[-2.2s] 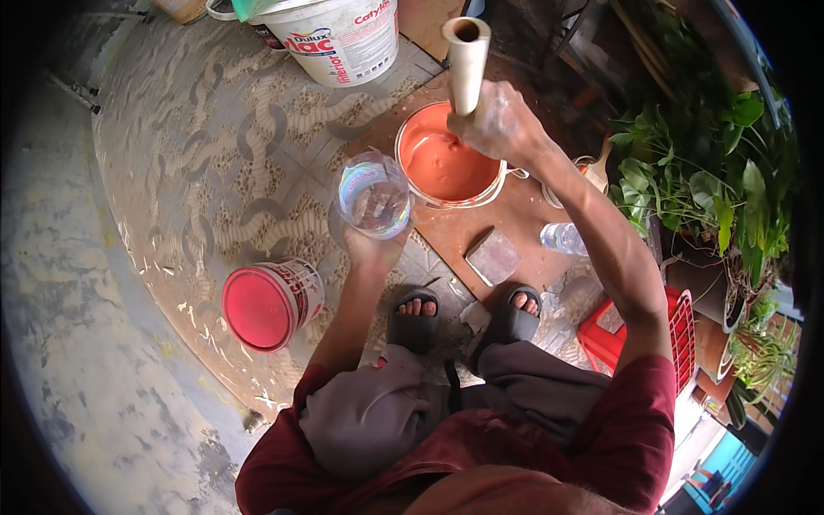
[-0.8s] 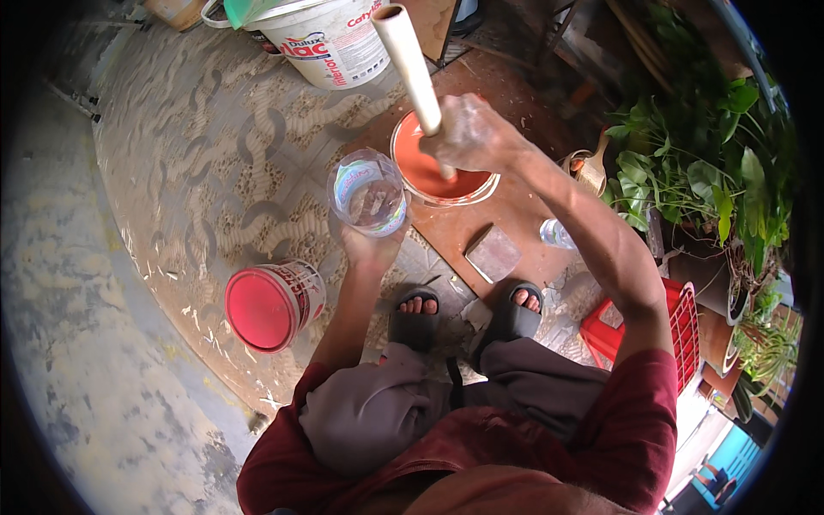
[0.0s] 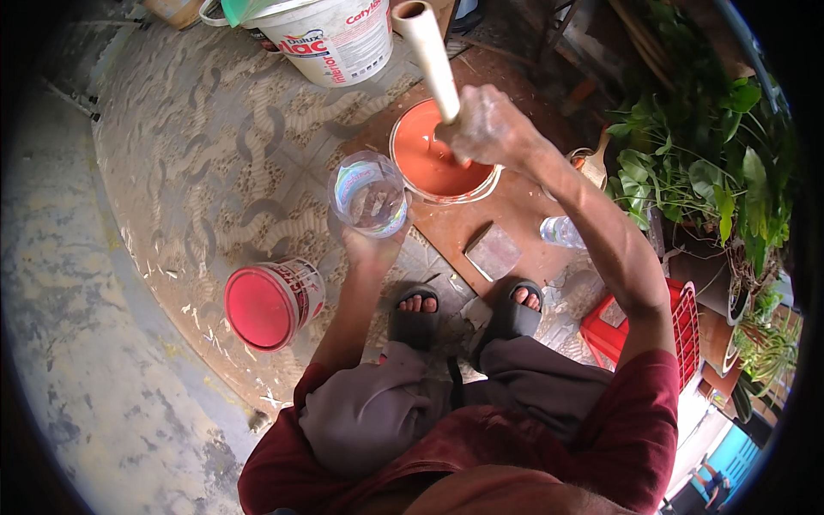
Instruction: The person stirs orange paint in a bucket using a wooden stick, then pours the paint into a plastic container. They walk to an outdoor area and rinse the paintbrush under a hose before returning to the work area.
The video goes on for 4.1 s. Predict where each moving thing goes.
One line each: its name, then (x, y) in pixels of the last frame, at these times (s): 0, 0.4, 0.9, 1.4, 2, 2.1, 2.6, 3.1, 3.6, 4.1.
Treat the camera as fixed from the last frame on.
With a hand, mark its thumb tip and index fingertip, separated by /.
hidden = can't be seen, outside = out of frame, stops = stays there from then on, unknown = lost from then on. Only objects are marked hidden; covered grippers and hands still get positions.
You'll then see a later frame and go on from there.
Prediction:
long pale stirring stick: (442, 90) (436, 89) (423, 92) (441, 79) (469, 78) (444, 88) (425, 90) (429, 80) (454, 78) (479, 84)
right hand: (446, 129)/(454, 126) (444, 133)/(459, 132) (426, 137)/(435, 142) (431, 116)/(438, 123) (459, 109)/(468, 113) (451, 125)/(464, 129) (427, 129)/(437, 139) (425, 115)/(431, 119) (439, 116)/(447, 116) (459, 111)/(466, 110)

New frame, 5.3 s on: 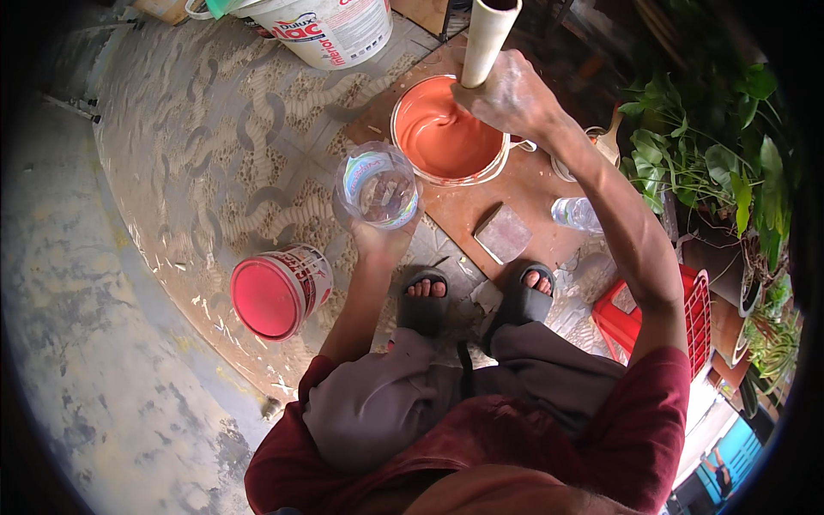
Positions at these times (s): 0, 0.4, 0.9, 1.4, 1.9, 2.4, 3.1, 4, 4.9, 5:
long pale stirring stick: (478, 64) (468, 66) (454, 66) (411, 75) (440, 65) (458, 55) (422, 71) (422, 56) (438, 54) (442, 56)
clear cut-off plastic bottle container: (377, 187) (379, 189) (374, 188) (376, 187) (371, 188) (360, 188) (352, 190) (363, 190) stops
left hand: (356, 189)/(390, 174) (358, 192)/(391, 176) (355, 192)/(387, 176) (358, 190)/(389, 173) (351, 188)/(382, 171) (344, 189)/(374, 169) (338, 190)/(367, 169) (349, 189)/(378, 170) stops
right hand: (458, 87)/(466, 97) (458, 90)/(464, 87) (450, 105)/(460, 108) (422, 118)/(434, 120) (435, 102)/(441, 109) (443, 85)/(450, 79) (429, 103)/(437, 101) (418, 89)/(424, 76) (427, 82)/(440, 75) (434, 80)/(446, 74)

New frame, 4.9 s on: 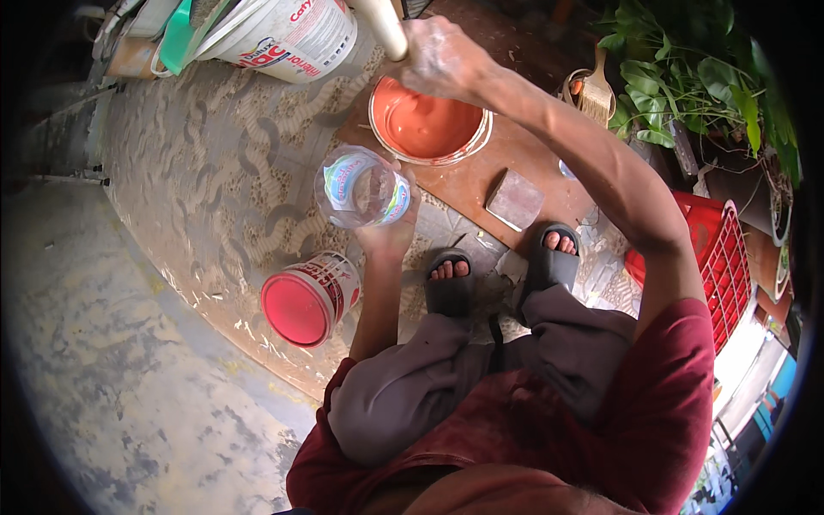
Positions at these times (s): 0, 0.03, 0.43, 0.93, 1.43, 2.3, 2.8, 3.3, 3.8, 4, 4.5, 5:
long pale stirring stick: (391, 36) (397, 36) (391, 27) (396, 28) (354, 71) (448, 30) (384, 47) (536, 73) (530, 159) stops
clear cut-off plastic bottle container: (362, 188) (361, 188) (360, 183) (357, 184) (356, 184) (361, 184) (365, 185) (365, 177) (370, 169) (371, 169) (356, 178) (370, 163)
paint-stained white mug: (487, 88) (487, 88) (487, 88) (487, 88) (487, 88) (487, 88) (487, 88) (487, 88) (487, 88) (487, 88) (501, 82) (456, 30)
right hand: (388, 66)/(401, 55) (393, 62)/(406, 52) (390, 55)/(403, 47) (396, 58)/(412, 45) (384, 85)/(395, 84) (433, 53)/(437, 43) (387, 80)/(401, 78) (487, 93)/(478, 97) (539, 138)/(505, 118) (529, 86)/(518, 81) (513, 106)/(518, 111) (536, 28)/(533, 26)

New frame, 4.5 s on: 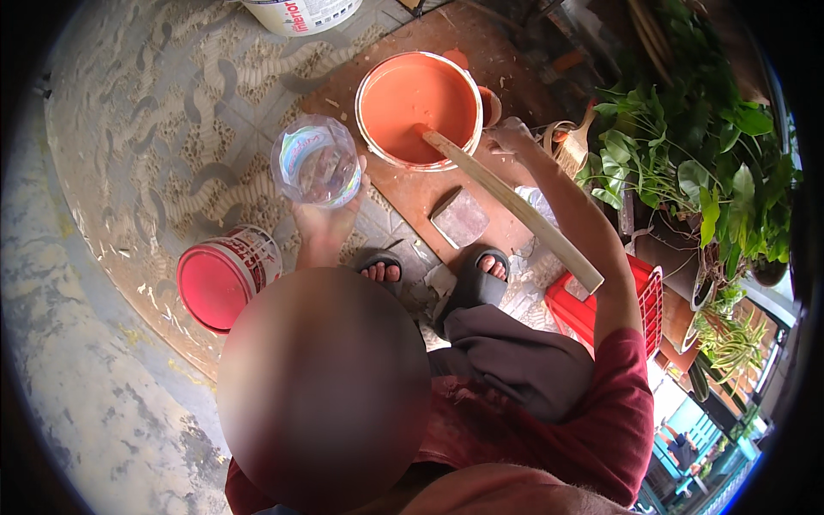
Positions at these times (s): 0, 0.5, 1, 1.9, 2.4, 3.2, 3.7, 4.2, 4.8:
clear cut-off plastic bottle container: (317, 162) (334, 149) (331, 145) (330, 146) (336, 136) (364, 114) (360, 116) (361, 122) (363, 125)
paint-stained white mug: (489, 108) (504, 58) (372, 119) (386, 103) (399, 99) (366, 103) (339, 124) (293, 176) (237, 231)
left hand: (295, 168)/(331, 146) (290, 160)/(332, 140) (284, 158)/(318, 139) (287, 158)/(314, 139) (287, 148)/(311, 127) (296, 128)/(326, 104) (295, 129)/(326, 102) (303, 128)/(327, 108) (306, 128)/(335, 106)
right hand: (484, 130)/(486, 136) (557, 79)/(554, 75) (423, 98)/(432, 94) (428, 90)/(435, 88) (460, 91)/(464, 105) (510, 67)/(515, 86) (494, 68)/(503, 65) (488, 82)/(482, 68) (449, 116)/(449, 98)

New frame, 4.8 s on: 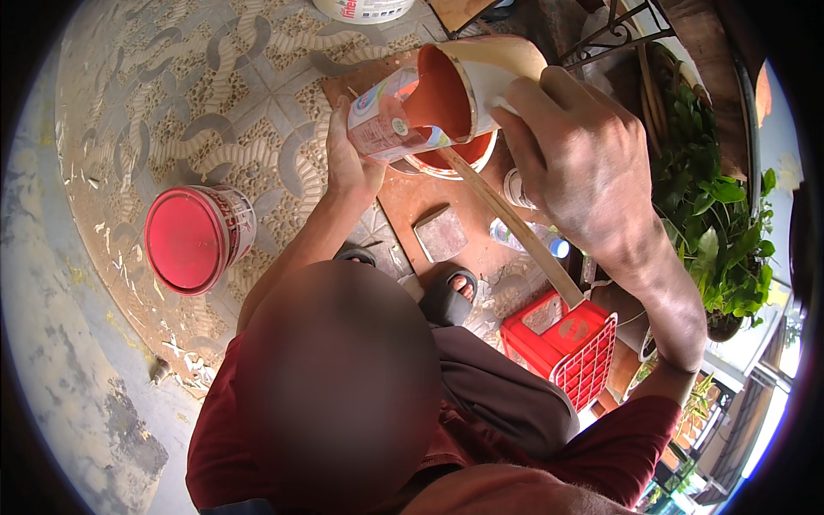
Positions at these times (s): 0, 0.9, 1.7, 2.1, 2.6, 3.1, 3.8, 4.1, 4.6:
clear cut-off plastic bottle container: (393, 116) (390, 110) (371, 103) (361, 100) (366, 101) (368, 103) (380, 112) stops
paint-stained white mug: (476, 86) (472, 72) (437, 99) (431, 104) (438, 101) (468, 99) (472, 78) stops
left hand: (339, 101)/(372, 91) (330, 99)/(365, 85) (314, 101)/(344, 85) (303, 101)/(335, 85) (306, 100)/(338, 84) (312, 101)/(343, 85) (327, 102)/(358, 86) stops
right hand: (514, 119)/(520, 105) (537, 86)/(538, 94) (452, 100)/(460, 99) (444, 105)/(451, 106) (458, 105)/(462, 113) (508, 111)/(507, 130) (537, 91)/(538, 96) (533, 85)/(539, 88) (540, 94)/(527, 73)

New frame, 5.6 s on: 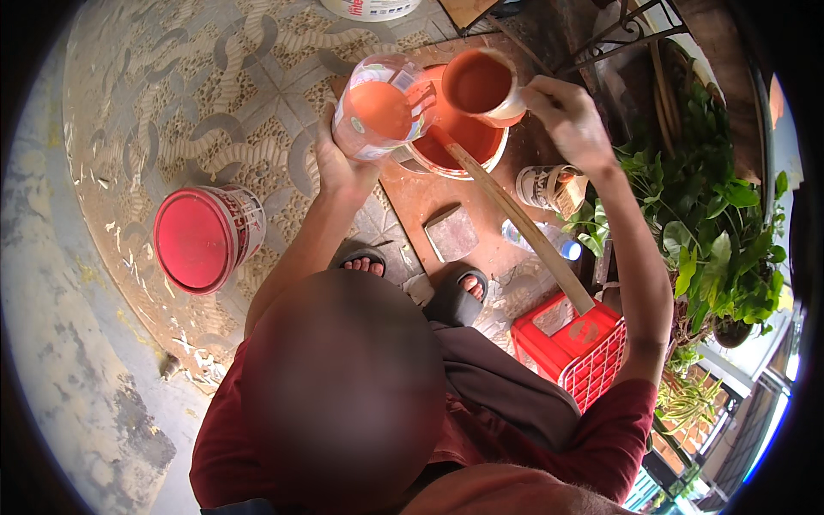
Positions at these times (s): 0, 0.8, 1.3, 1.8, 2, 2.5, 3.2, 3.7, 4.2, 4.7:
paint-stained white mug: (483, 88) (460, 92) (514, 56) (567, 45) (548, 52) (481, 93) (443, 101) (460, 98) (474, 73) (466, 72)
right hand: (527, 94)/(529, 104) (471, 132)/(471, 118) (533, 105)/(537, 102) (582, 98)/(594, 100) (559, 108)/(567, 105) (499, 128)/(503, 120) (443, 109)/(451, 101) (499, 98)/(501, 98) (539, 88)/(539, 90) (517, 98)/(516, 90)

